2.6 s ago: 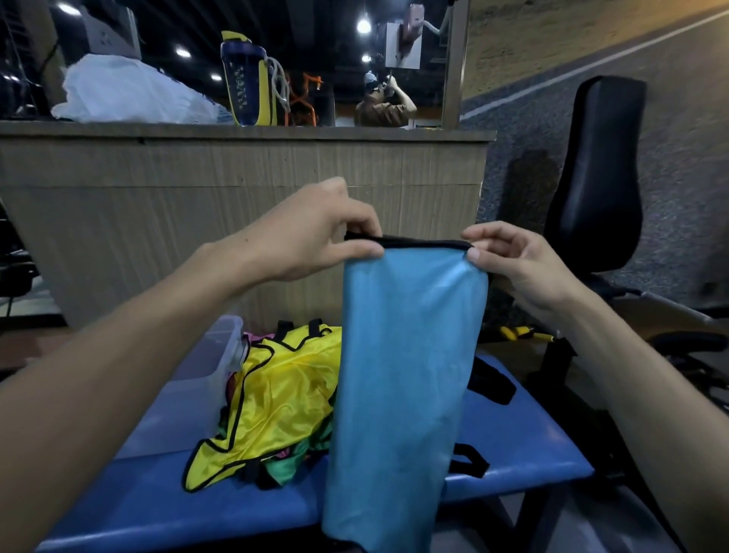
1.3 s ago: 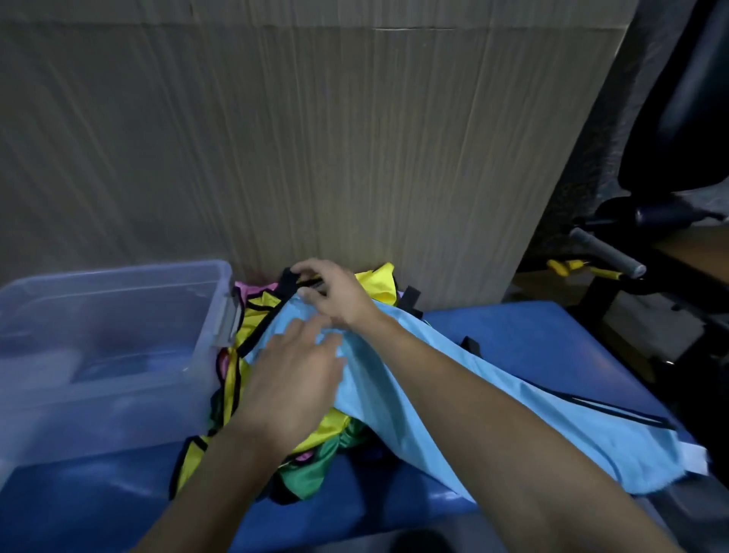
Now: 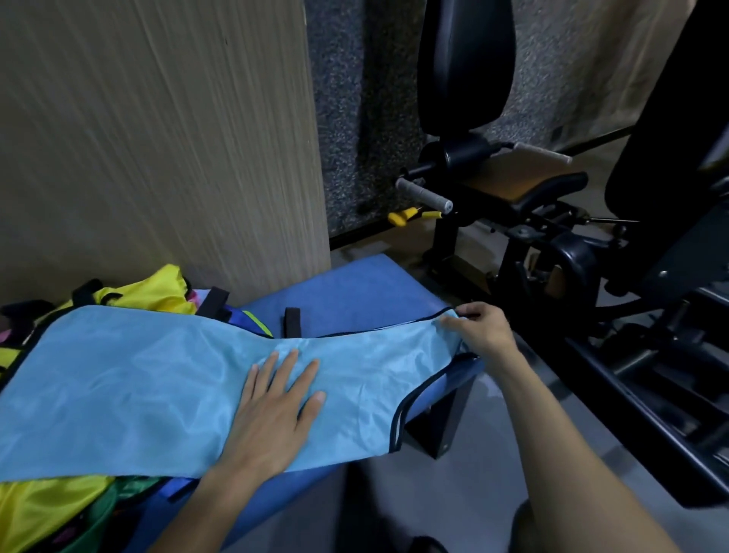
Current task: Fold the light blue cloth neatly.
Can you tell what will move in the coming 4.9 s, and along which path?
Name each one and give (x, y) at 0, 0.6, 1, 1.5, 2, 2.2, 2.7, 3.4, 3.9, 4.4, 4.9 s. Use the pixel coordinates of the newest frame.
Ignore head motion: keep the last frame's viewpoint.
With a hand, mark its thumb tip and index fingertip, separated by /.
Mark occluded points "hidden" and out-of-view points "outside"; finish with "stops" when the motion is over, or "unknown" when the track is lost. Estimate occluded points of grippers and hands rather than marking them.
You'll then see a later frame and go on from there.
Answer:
light blue sports bib with black trim: (216, 393) (262, 383) (267, 375) (265, 377) (261, 383) (263, 381) (264, 381) (269, 381) (287, 399) (286, 406) (233, 424)
left hand: (317, 395)/(312, 371) (461, 319)/(453, 315) (440, 284)/(431, 297) (440, 281)/(431, 296) (455, 296)/(449, 307) (451, 292)/(453, 301) (450, 291)/(451, 303) (437, 306)/(441, 295) (288, 387)/(287, 367) (198, 386)/(212, 374) (116, 349)/(132, 338)
right hand: (435, 319)/(452, 318) (468, 304)/(463, 318) (462, 296)/(464, 319) (428, 356)/(450, 323) (495, 341)/(494, 339) (495, 335)/(488, 344) (453, 344)/(466, 336) (465, 324)/(474, 345) (471, 303)/(476, 313) (340, 264)/(359, 278) (128, 393)/(134, 377)

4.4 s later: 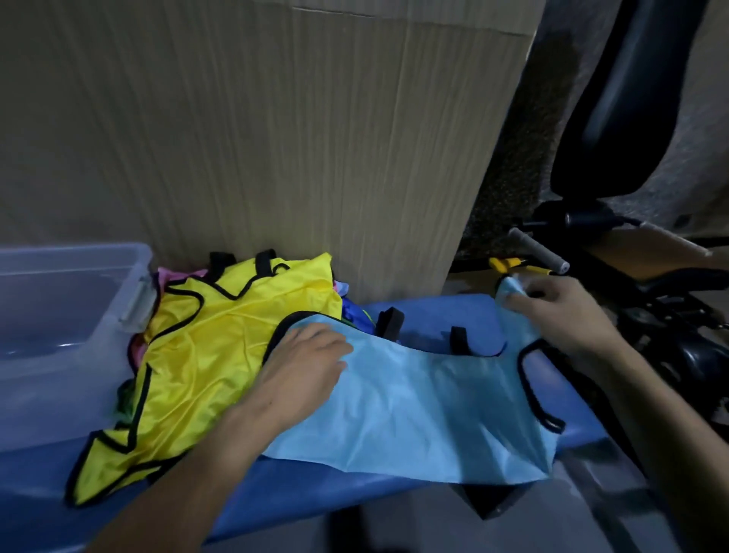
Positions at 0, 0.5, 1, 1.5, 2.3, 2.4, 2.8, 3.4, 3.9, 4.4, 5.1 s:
light blue sports bib with black trim: (416, 408) (364, 406) (368, 403) (397, 402) (431, 415) (424, 413) (447, 417) (448, 412) (417, 411) (407, 405) (401, 398)
left hand: (342, 363)/(346, 357) (292, 311)/(298, 306) (287, 322)/(310, 301) (312, 336)/(343, 311) (416, 389)/(405, 366) (406, 388)/(399, 359) (426, 392)/(424, 356) (436, 405)/(436, 362) (391, 348)/(401, 353) (395, 367)/(386, 349) (423, 433)/(420, 396)
right hand: (501, 298)/(517, 316) (290, 350)/(294, 338) (433, 363)/(452, 357) (457, 358)/(467, 360) (499, 349)/(502, 368) (492, 360)/(498, 374) (508, 369)/(536, 378) (508, 365)/(532, 393) (426, 341)/(442, 339) (417, 453)/(423, 416) (424, 488)/(409, 442)

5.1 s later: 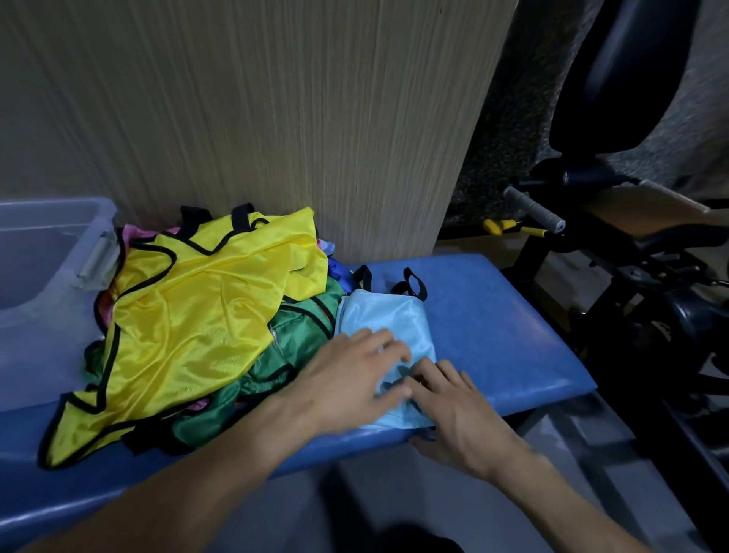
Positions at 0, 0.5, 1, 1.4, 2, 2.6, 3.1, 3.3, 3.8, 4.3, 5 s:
light blue sports bib with black trim: (387, 353) (386, 348) (433, 315) (419, 364) (405, 335) (404, 340) (404, 341) (402, 336) stops
left hand: (409, 386)/(407, 350) (345, 408)/(368, 372) (394, 263)/(393, 273) (391, 321)/(391, 321) (425, 329)/(429, 321) (408, 373)/(410, 373) (418, 407)/(437, 378) (422, 420)/(433, 375) (379, 466)/(372, 420) (374, 369)/(373, 371) (380, 372)/(375, 368)
right hand: (411, 441)/(396, 397) (433, 378)/(425, 374) (487, 280)/(475, 273) (437, 346)/(447, 313) (453, 378)/(447, 366) (468, 424)/(455, 405) (456, 371)/(456, 384) (437, 366)/(443, 359) (421, 381)/(409, 368) (399, 433)/(387, 382) (431, 414)/(418, 377)

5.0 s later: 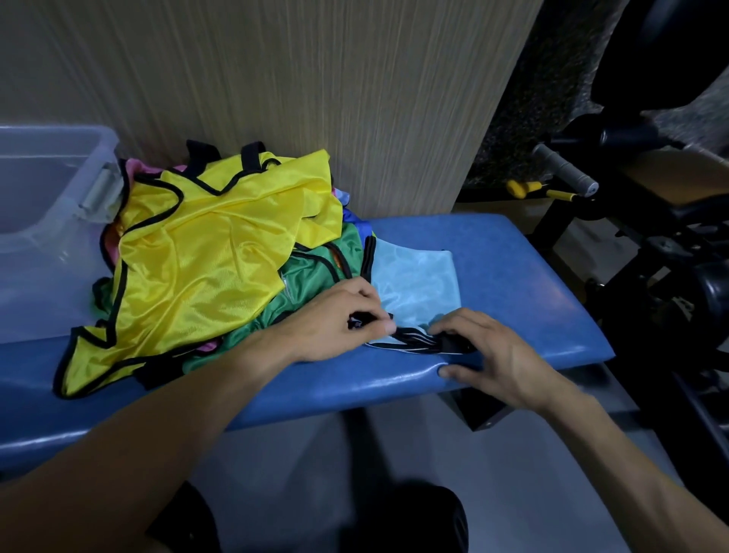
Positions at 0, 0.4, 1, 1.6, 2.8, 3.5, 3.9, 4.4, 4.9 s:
light blue sports bib with black trim: (412, 294) (422, 301) (447, 325) (439, 313) (436, 315) (433, 314) (430, 313) (433, 311) (440, 310)
left hand: (393, 326)/(387, 322) (380, 342)/(386, 311) (412, 327)/(381, 339) (406, 285)/(378, 305) (429, 283)/(423, 279) (414, 281)/(411, 276) (402, 276)/(398, 281) (406, 297)/(369, 316) (402, 291)/(389, 285)
right hand: (442, 371)/(432, 333) (463, 332)/(457, 318) (490, 332)/(479, 327) (472, 290)/(472, 293) (459, 290)/(459, 294) (456, 290)/(453, 287) (466, 282)/(476, 291) (469, 279)/(484, 292) (467, 270)/(489, 282)

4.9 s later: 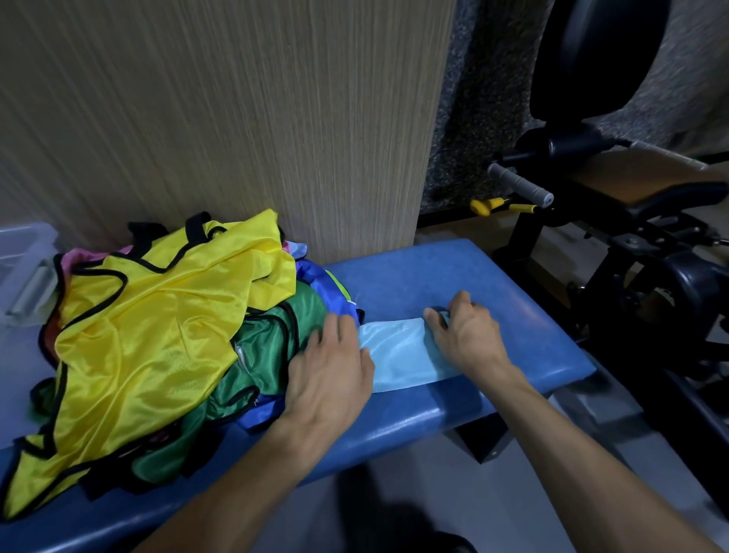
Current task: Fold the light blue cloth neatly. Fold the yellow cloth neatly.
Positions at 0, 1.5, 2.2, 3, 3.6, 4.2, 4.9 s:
light blue sports bib with black trim: (404, 353) (441, 241) (441, 249) stops
yellow sports bib with black trim: (154, 333) (154, 333) (154, 333) (199, 319) (311, 347) (316, 352) (325, 357)
left hand: (363, 341)/(350, 336) (426, 265)/(423, 238) (273, 301)/(274, 269) (230, 381)/(228, 332) (130, 362)/(139, 336) (109, 323)/(112, 303) (160, 332)/(191, 323)
right hand: (429, 305)/(454, 314) (447, 249)/(456, 230) (379, 301)/(380, 267) (252, 325)/(244, 324) (380, 306)/(398, 268) (275, 320)/(252, 323) (256, 323)/(219, 322)

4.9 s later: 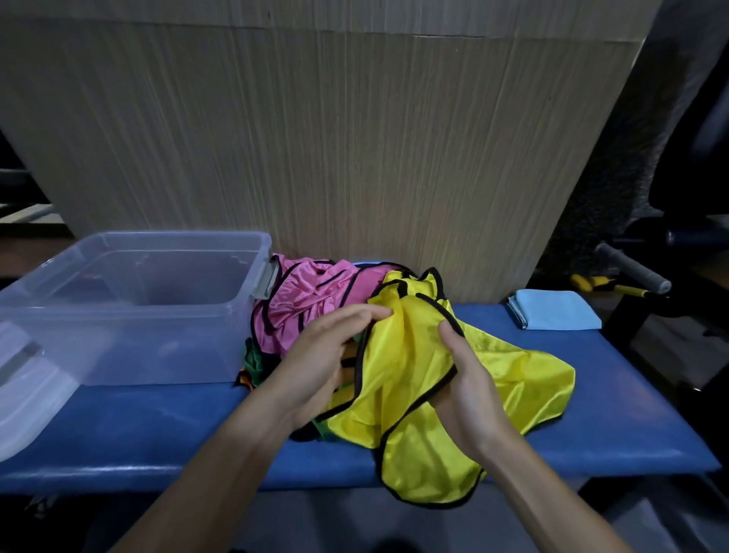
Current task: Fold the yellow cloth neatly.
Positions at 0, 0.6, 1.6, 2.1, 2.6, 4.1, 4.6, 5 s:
yellow sports bib with black trim: (433, 382) (441, 394) (441, 417) (439, 414) (440, 416) (372, 306) (339, 348) (344, 359)
left hand: (369, 318)/(392, 316) (383, 357)/(406, 304) (455, 370)/(449, 368) (432, 329)/(426, 330) (414, 301)/(407, 307) outside (183, 95)/(205, 87) (193, 129)/(225, 117)
right hand: (437, 327)/(401, 322) (405, 329)/(387, 357) (452, 372)/(445, 376) (437, 324)/(426, 321) (423, 330)/(434, 350) (665, 98)/(659, 111) (533, 259)/(529, 246) (515, 253)/(512, 253)

